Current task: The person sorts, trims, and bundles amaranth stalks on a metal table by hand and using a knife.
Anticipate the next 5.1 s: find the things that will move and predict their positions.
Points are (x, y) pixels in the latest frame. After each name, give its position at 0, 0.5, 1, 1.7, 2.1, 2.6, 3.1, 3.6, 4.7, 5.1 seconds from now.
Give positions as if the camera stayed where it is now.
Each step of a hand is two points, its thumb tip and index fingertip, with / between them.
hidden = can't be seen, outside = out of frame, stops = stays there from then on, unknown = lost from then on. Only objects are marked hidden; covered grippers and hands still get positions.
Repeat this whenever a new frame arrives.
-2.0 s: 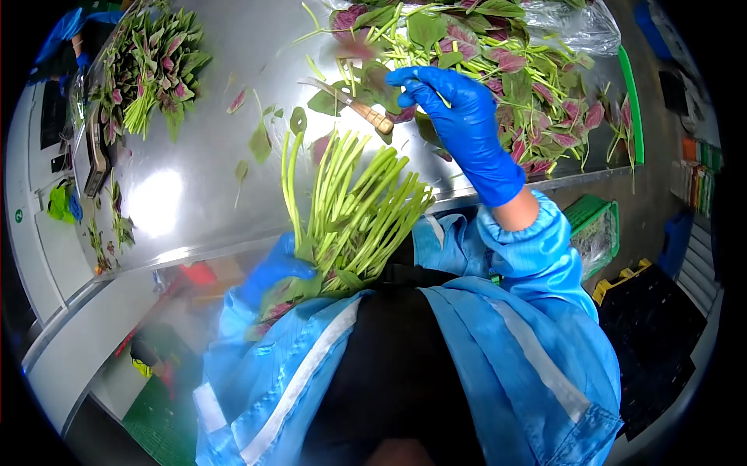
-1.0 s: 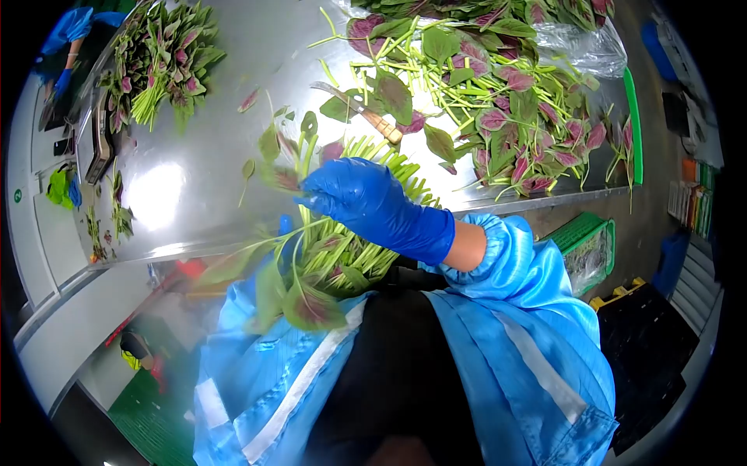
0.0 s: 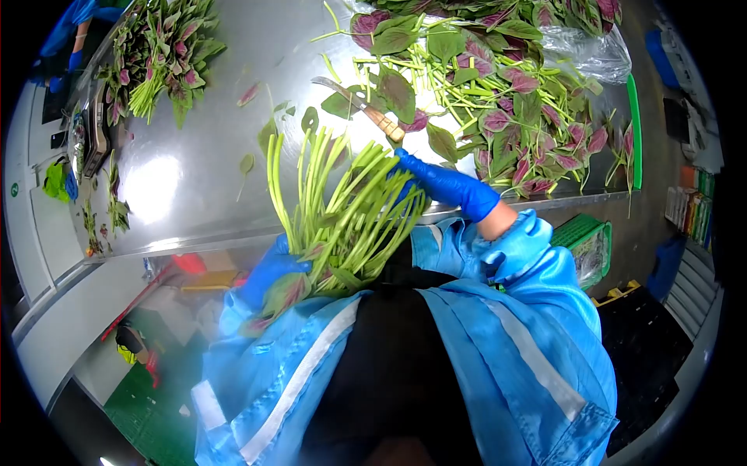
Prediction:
bunch of trimmed amaranth: (333, 233) (308, 233) (308, 240) (286, 244) (287, 249) (269, 264) (212, 95) (272, 140) (235, 113) (235, 89)
left hand: (312, 269)/(322, 223) (286, 267)/(299, 228) (281, 272)/(292, 233) (270, 279)/(279, 242) (269, 284)/(288, 248) (220, 221)/(234, 182) (187, 234)/(214, 203) (282, 204)/(295, 187) (214, 205)/(220, 193) (222, 194)/(228, 180)
right hand: (408, 145)/(390, 155) (409, 199)/(395, 192) (406, 101)/(392, 100) (339, 109)/(326, 104) (235, 193)/(201, 135) (345, 272)/(329, 238) (241, 192)/(248, 157) (293, 211)/(298, 196) (312, 110)/(317, 106) (305, 120)/(303, 120)

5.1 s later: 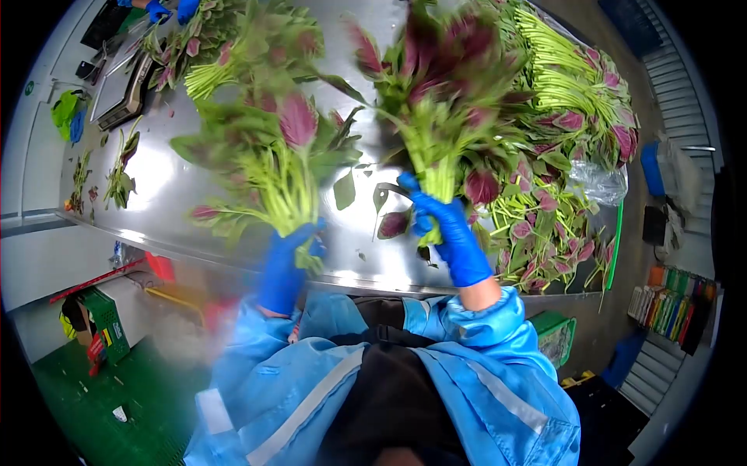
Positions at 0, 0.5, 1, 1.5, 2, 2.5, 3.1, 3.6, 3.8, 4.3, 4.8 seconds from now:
bunch of trimmed amaranth: (362, 140) (372, 171) (371, 177) (392, 169) (361, 183) (363, 188) (364, 183) (365, 172) (345, 163) (487, 127) (351, 177)
left hand: (310, 232)/(311, 220) (357, 247)/(364, 241) (348, 246)/(358, 237) (250, 230)/(256, 224) (345, 246)/(357, 239) (362, 251)/(370, 233) (361, 257)/(365, 236) (350, 259)/(353, 235) (331, 248)/(333, 232) (221, 223)/(220, 207) (350, 243)/(357, 233)
right hand: (421, 200)/(410, 196) (387, 233)/(383, 221) (382, 240)/(381, 230) (421, 224)/(423, 208) (356, 244)/(355, 237) (395, 240)/(388, 240) (371, 248)/(370, 240) (380, 243)/(377, 229) (398, 238)/(391, 226) (489, 172)/(475, 178) (369, 223)/(361, 232)

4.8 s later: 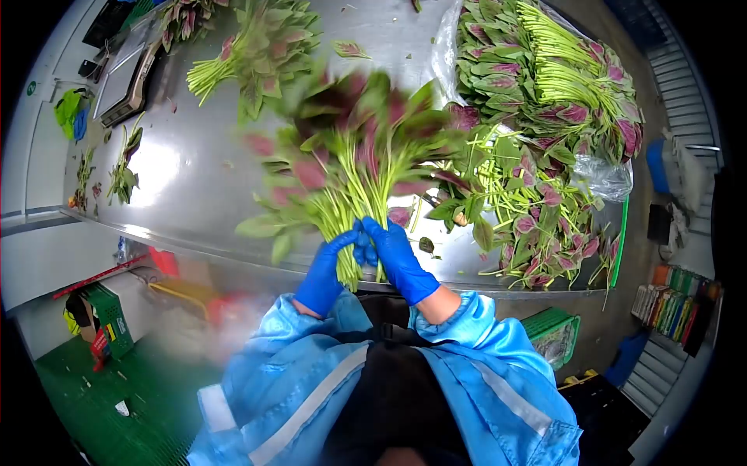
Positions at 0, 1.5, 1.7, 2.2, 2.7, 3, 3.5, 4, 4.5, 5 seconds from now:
bunch of trimmed amaranth: (350, 169) (282, 131) (286, 171) (288, 196) (283, 195) (277, 194) (287, 190) (287, 186) (285, 202) (288, 201)
left hand: (349, 235)/(356, 225) (309, 225)/(305, 203) (228, 198)/(230, 181) (221, 204)/(223, 197) (221, 206)/(222, 200) (218, 204)/(218, 195) (225, 209)/(228, 187) (231, 218)/(232, 195) (235, 225)/(238, 201) (233, 221)/(237, 200)
right hand: (369, 215)/(360, 225) (472, 232)/(477, 206) (474, 233)/(477, 208) (384, 268)/(363, 248) (405, 228)/(402, 199) (357, 205)/(339, 172) (277, 237)/(263, 212) (278, 214)/(277, 213) (271, 178)/(272, 176) (267, 211)/(265, 210)

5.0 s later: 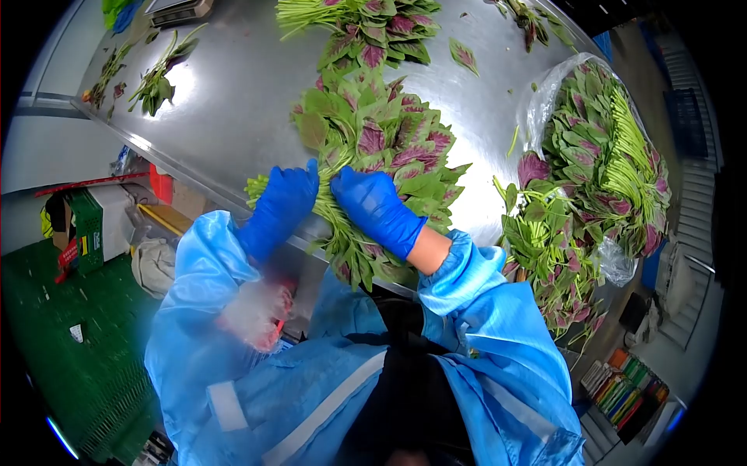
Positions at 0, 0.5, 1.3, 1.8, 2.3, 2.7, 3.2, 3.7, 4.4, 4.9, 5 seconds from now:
bunch of trimmed amaranth: (368, 186) (370, 187) (369, 183) (370, 183) (372, 190) (367, 189) (366, 184) (359, 184) (336, 132) (289, 79) (278, 80)
left hand: (295, 184)/(310, 163) (300, 183)/(312, 161) (302, 181)/(317, 158) (306, 190)/(340, 165) (308, 194)/(345, 172) (307, 192)/(342, 170) (299, 179)/(319, 155) (269, 161)/(295, 138) (251, 122)/(265, 124) (234, 52)/(251, 48) (234, 50)/(252, 42)
right hand: (346, 191)/(345, 188) (437, 145)/(447, 126) (478, 175)/(483, 161) (371, 205)/(369, 188) (373, 146)/(368, 139) (376, 148)/(373, 145) (379, 140)/(375, 138) (444, 80)/(439, 78) (505, 159)/(508, 145) (494, 82)/(496, 67) (483, 61)/(487, 46)

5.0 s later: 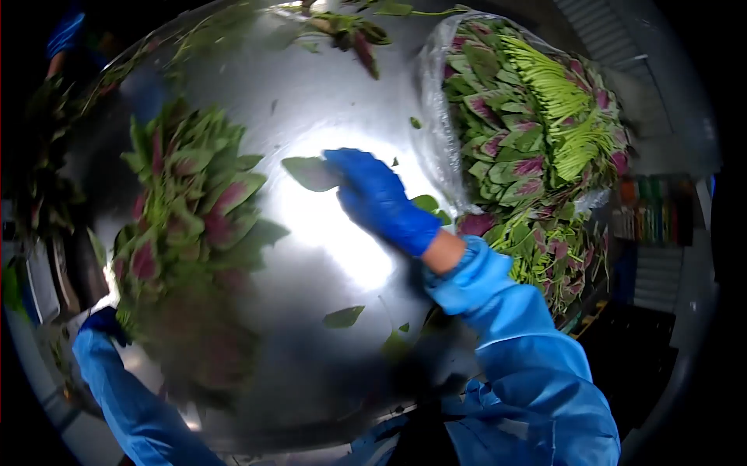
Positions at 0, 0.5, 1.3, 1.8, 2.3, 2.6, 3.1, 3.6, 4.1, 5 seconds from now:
bunch of trimmed amaranth: (187, 326) (176, 318) (219, 346) stops
curved knife with wooden handle: hidden hidden (515, 311) (574, 292) (527, 330) (548, 289) (558, 281) (568, 274) stops
bunch of long-stemmed amaranth: hidden hidden hidden hidden hidden hidden (600, 166) (600, 166) (590, 151) (594, 140)
heap of leaf and stem scraps: (549, 256) (549, 256) (549, 256) (584, 265) (605, 264) (605, 264) (620, 228) (647, 276) stops
small amaranth sprig: hidden hidden hidden hidden (558, 305) (552, 289) (559, 274) (569, 271) (559, 270) (559, 270)
left hand: (136, 353)/(137, 327) (105, 323)/(98, 291) (462, 350)/(452, 305) (562, 278)/(585, 240) (520, 332)/(518, 316) (530, 349)/(528, 331) (532, 347)/(524, 330) (575, 306)/(581, 282) (572, 285)/(574, 263) (573, 270)/(573, 252)
right hand: (341, 183)/(331, 159) (373, 309)/(366, 303) (537, 329)/(540, 312) (582, 312)/(576, 301) (552, 330)/(554, 329) (567, 300)/(565, 296) (602, 231)/(598, 233) (583, 284)/(586, 271) (595, 162)/(603, 127) (606, 154)/(606, 128)

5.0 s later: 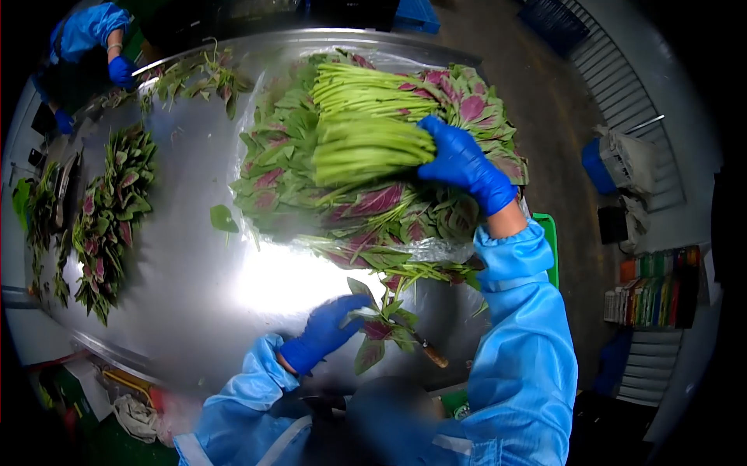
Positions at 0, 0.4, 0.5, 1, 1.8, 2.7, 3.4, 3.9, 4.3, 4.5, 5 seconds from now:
curved knife with wooden handle: (421, 343) (421, 343) (421, 343) (421, 343) (421, 343) hidden (339, 345) (276, 362) (309, 350) (377, 388) (357, 347)
bunch of long-stemmed amaranth: (409, 151) (411, 142) (416, 140) (431, 149) (521, 153) (291, 339) (223, 359) (247, 366) (261, 377) (240, 381) (208, 360)
left hand: (362, 322)/(368, 300) (404, 238)/(397, 193) (410, 210)/(405, 172) (407, 203)/(408, 165) (417, 187)/(407, 145) (238, 307)/(245, 276) (224, 358)/(237, 330) (262, 374)/(273, 353) (276, 385)/(286, 366) (262, 370)/(268, 349) (190, 353)/(178, 322)
right hand: (421, 166)/(419, 130) (428, 162)/(429, 124) (433, 163)/(432, 125) (440, 157)/(443, 117) (522, 155)/(544, 129) (377, 336)/(393, 302) (338, 377)/(340, 350) (289, 388)/(285, 376) (320, 375)/(317, 372) (363, 381)/(362, 391) (346, 358)/(363, 333)

